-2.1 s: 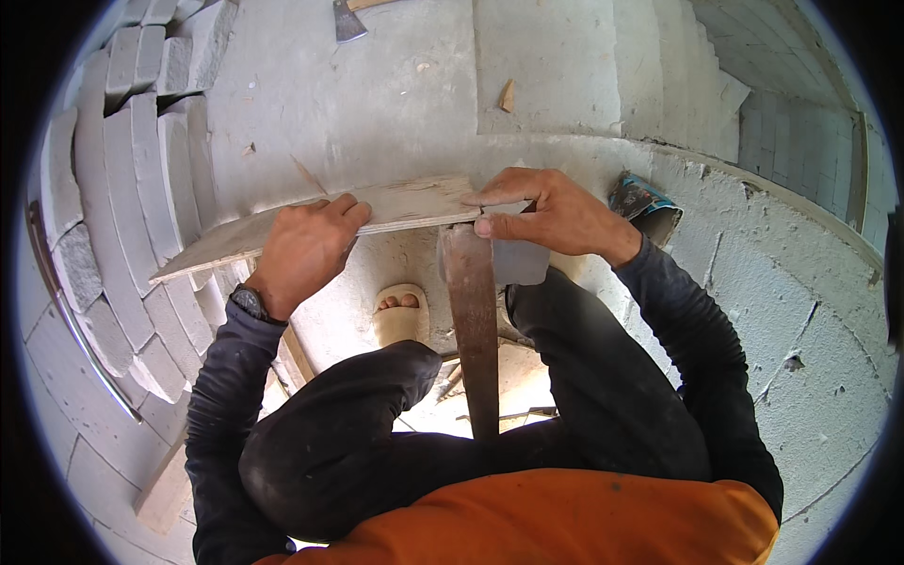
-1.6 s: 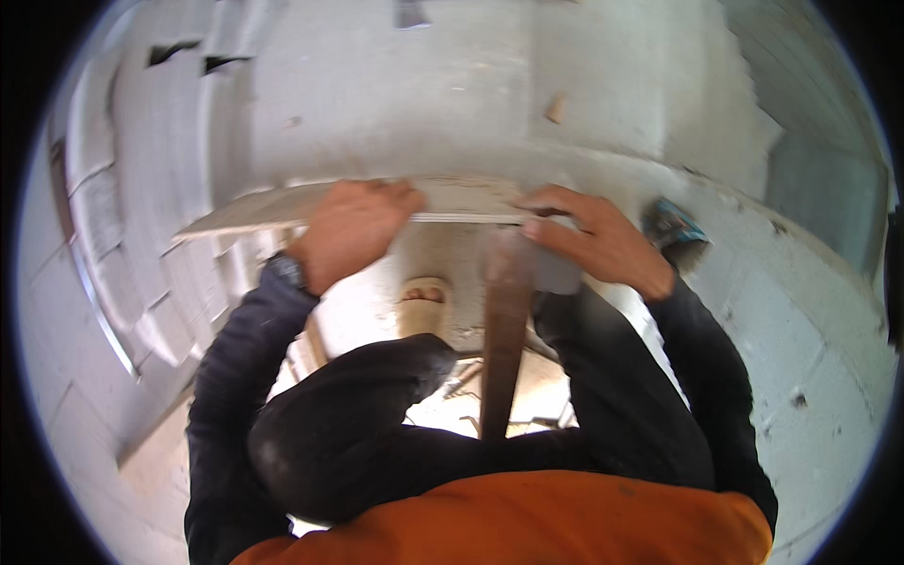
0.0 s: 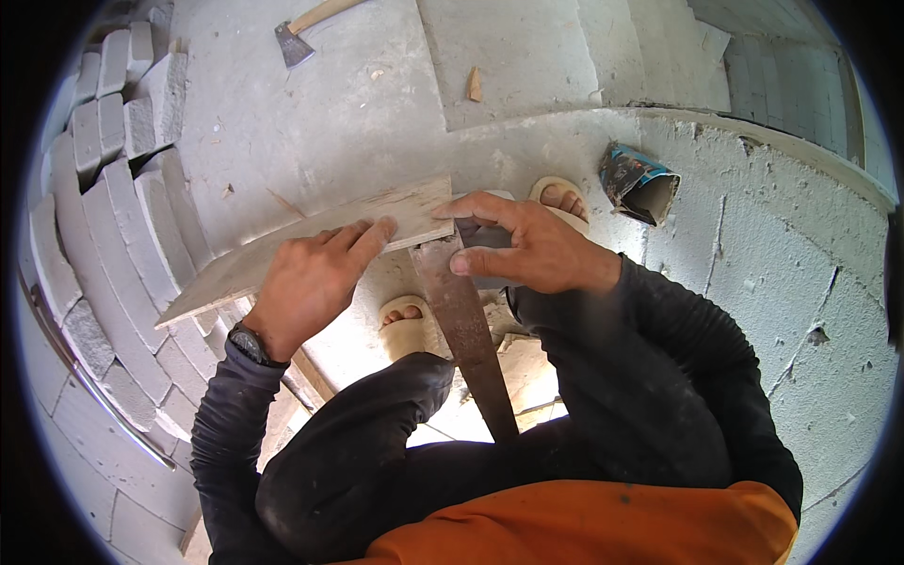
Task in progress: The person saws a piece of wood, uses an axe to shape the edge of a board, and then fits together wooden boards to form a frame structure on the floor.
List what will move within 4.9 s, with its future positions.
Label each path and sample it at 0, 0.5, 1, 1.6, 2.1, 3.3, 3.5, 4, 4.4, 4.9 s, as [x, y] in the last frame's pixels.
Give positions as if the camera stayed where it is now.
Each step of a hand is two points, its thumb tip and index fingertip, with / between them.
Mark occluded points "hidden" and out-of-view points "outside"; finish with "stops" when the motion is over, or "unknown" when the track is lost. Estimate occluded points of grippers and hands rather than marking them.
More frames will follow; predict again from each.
plywood board: [311, 234] [299, 240] [310, 236] [304, 241] [304, 236] [342, 239] [331, 238] [313, 244] [309, 248] [314, 241]
left hand: [354, 259]/[384, 219] [350, 264]/[384, 221] [356, 268]/[392, 225] [359, 264]/[394, 220] [351, 265]/[436, 215] [345, 254]/[421, 209] [352, 255]/[426, 207] [372, 252]/[404, 196] [380, 259]/[396, 199] [383, 273]/[392, 200]
right hand: [458, 269]/[442, 217] [450, 263]/[441, 217] [461, 265]/[450, 221] [463, 258]/[455, 213] [459, 253]/[453, 215] [636, 199]/[634, 197] [626, 196]/[627, 196] [619, 194]/[620, 192] [630, 201]/[633, 202] [630, 204]/[631, 203]

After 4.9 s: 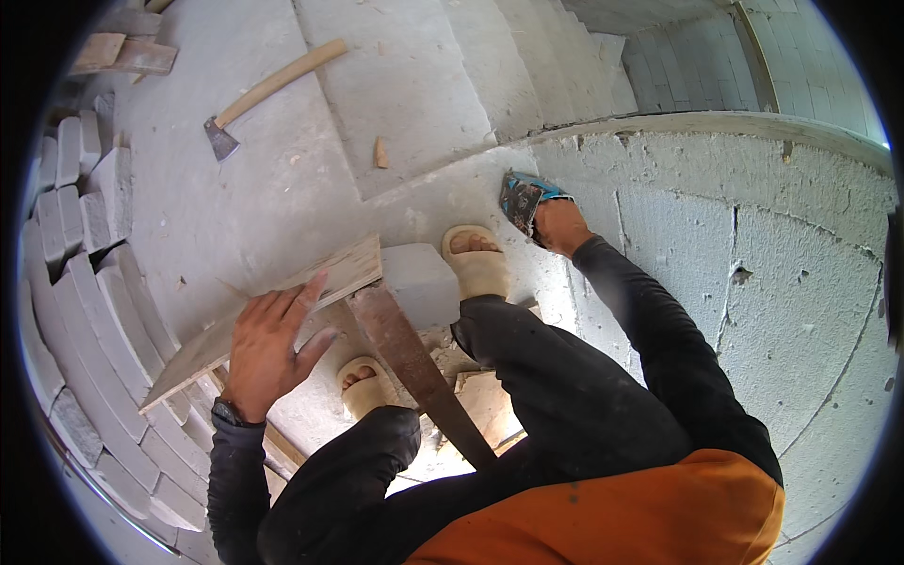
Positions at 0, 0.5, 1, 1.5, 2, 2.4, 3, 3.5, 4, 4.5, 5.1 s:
plywood board: [264, 314] [268, 309] [246, 327] [237, 325] [246, 318] stops
wooden-handled axe: [270, 86] [270, 86] [270, 86] [270, 86] [262, 94] [332, 100] [408, 170] [331, 189] [384, 160] [329, 198] [391, 152]
small metal nail: hidden [553, 194] [368, 257] [334, 253] [341, 263] [349, 254] [363, 255] stops
left hand: [327, 333]/[321, 268] [328, 333]/[316, 266] [335, 312]/[338, 284] [353, 268]/[359, 264] [353, 276]/[359, 276] [358, 267]/[362, 273] [372, 268]/[372, 272] stops
right hand: [542, 226]/[543, 224] [556, 199]/[546, 190] [386, 242]/[378, 241] [330, 240]/[324, 224] [310, 84]/[304, 54] [372, 132]/[386, 110] [422, 239]/[432, 205] [361, 241]/[353, 207] [410, 186]/[422, 173] [350, 241]/[346, 203] [411, 169]/[412, 145]

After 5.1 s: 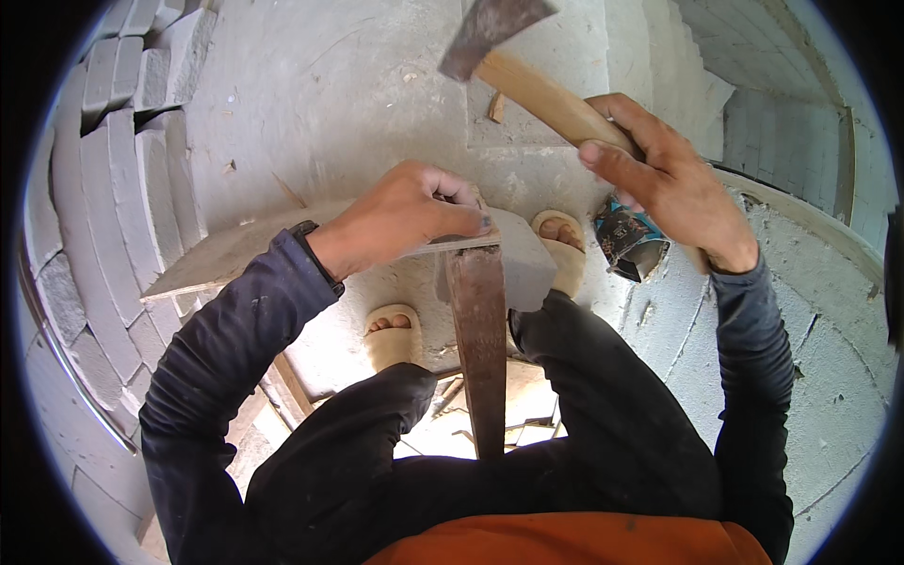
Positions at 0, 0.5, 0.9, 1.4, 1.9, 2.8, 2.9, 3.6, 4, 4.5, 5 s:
plywood board: [314, 237] [309, 238] [309, 240] [314, 242] [321, 237] [323, 236] [323, 236] [321, 234] [321, 236] [333, 233] [345, 238]
wooden-handled axe: [572, 117] [584, 166] [579, 189] [604, 140] [540, 185] [531, 179] [530, 177] [549, 165] [534, 171] [572, 152] [553, 189]
left hand: [480, 226]/[471, 232] [482, 225]/[472, 227] [480, 227]/[470, 229] [413, 264]/[447, 224] [390, 257]/[415, 221] [387, 275]/[465, 237] [387, 276]/[464, 238] [382, 276]/[464, 253] [379, 274]/[461, 253] [371, 271]/[458, 251] [363, 268]/[453, 251]
right hand: [587, 146]/[578, 118] [622, 192]/[603, 148] [617, 213]/[597, 162] [623, 201]/[620, 163] [508, 252]/[521, 198] [505, 245]/[518, 200] [504, 246]/[518, 202] [515, 229]/[524, 175] [494, 237]/[507, 188] [520, 208]/[536, 173] [504, 235]/[510, 200]

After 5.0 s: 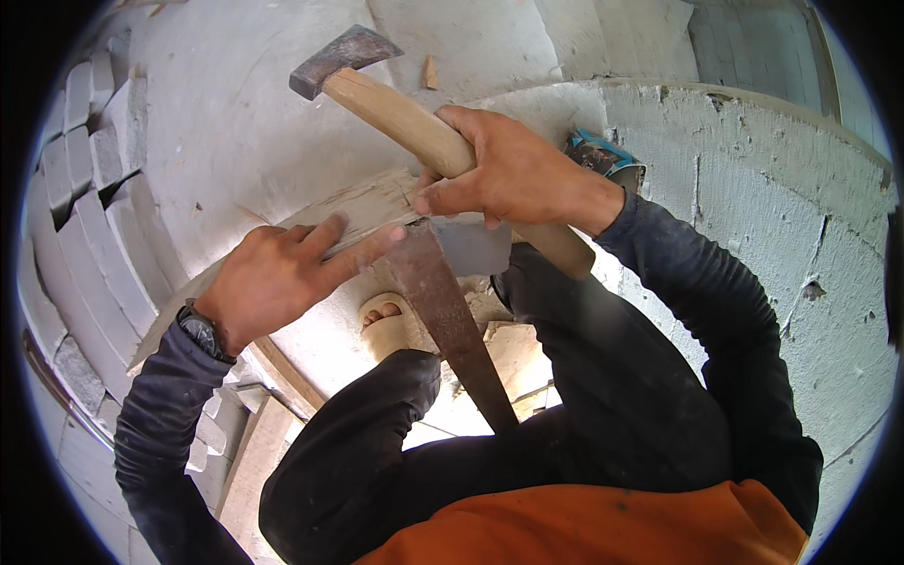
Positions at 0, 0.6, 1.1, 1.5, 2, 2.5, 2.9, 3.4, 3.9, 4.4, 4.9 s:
plywood board: [280, 247] [258, 253] [257, 253] [255, 253] [267, 250] [262, 252] [258, 251] stops
wooden-handled axe: [424, 137] [374, 105] [360, 126] [362, 86] [486, 108] [409, 69] [361, 30] [400, 163] [349, 69] [358, 11] [399, 134]
right hand: [425, 201]/[434, 162] [420, 153]/[430, 105] [393, 175]/[396, 138] [453, 100]/[480, 72] [531, 129]/[531, 83] [507, 113]/[513, 69] [493, 89]/[509, 54] [489, 134]/[492, 88] [499, 95]/[504, 73] [492, 70]/[528, 40] [507, 170]/[535, 131]

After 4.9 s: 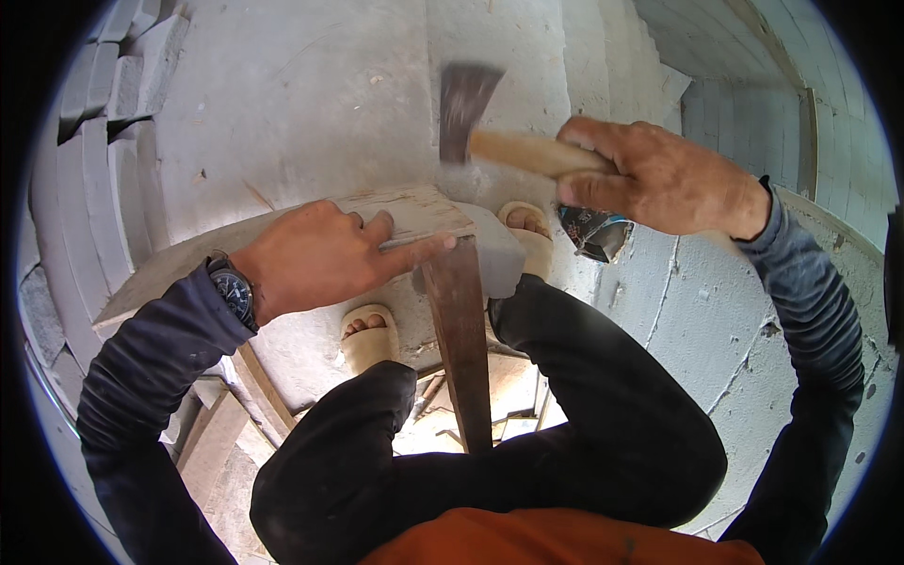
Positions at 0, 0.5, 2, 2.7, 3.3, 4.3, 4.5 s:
plywood board: [282, 232] [313, 225] [268, 239] [284, 240] [286, 234] [277, 239] [276, 240]
wooden-handled axe: [551, 158] [587, 123] [503, 225] [512, 228] [511, 229] [519, 137] [525, 164]
small metal nail: hidden hidden [518, 162] [425, 207] stops
left hand: [355, 262]/[439, 232] [354, 263]/[431, 232] [402, 225]/[415, 167] [408, 216]/[416, 210] [422, 213]/[423, 215] [424, 220]/[415, 222] [424, 219]/[414, 221]
right hand: [560, 204]/[573, 178] [549, 124]/[565, 121] [528, 148]/[531, 160] [522, 243]/[530, 225] [523, 267]/[532, 228] [559, 160]/[565, 141] [564, 180]/[571, 157]

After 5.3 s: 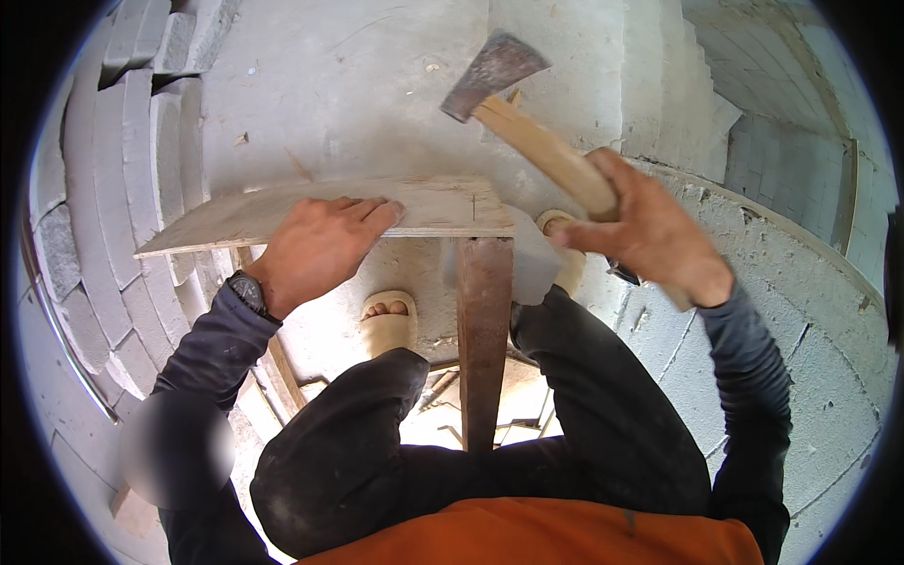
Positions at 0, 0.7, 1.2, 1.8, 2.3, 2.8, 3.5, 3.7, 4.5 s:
plywood board: [322, 208] [304, 220] [301, 218] [298, 219] [300, 218] [296, 223] [293, 223] [298, 219] [237, 239]
wooden-handled axe: [558, 162] [506, 170] [576, 175] [611, 69] [595, 131] [583, 190] [580, 180] [574, 218] [480, 112]
left hand: [366, 237]/[391, 206] [365, 250]/[453, 229] [371, 248]/[456, 225] [371, 244]/[457, 226] [371, 247]/[456, 226] [369, 250]/[452, 229] [368, 242]/[453, 230] [373, 242]/[458, 230] [399, 251]/[420, 199]
right hand: [560, 232]/[582, 180] [498, 232]/[528, 185] [601, 194]/[614, 172] [619, 133]/[643, 135] [609, 180]/[634, 164] [612, 217]/[636, 183] [604, 217]/[633, 186] [611, 192]/[640, 172] [483, 127]/[498, 107]

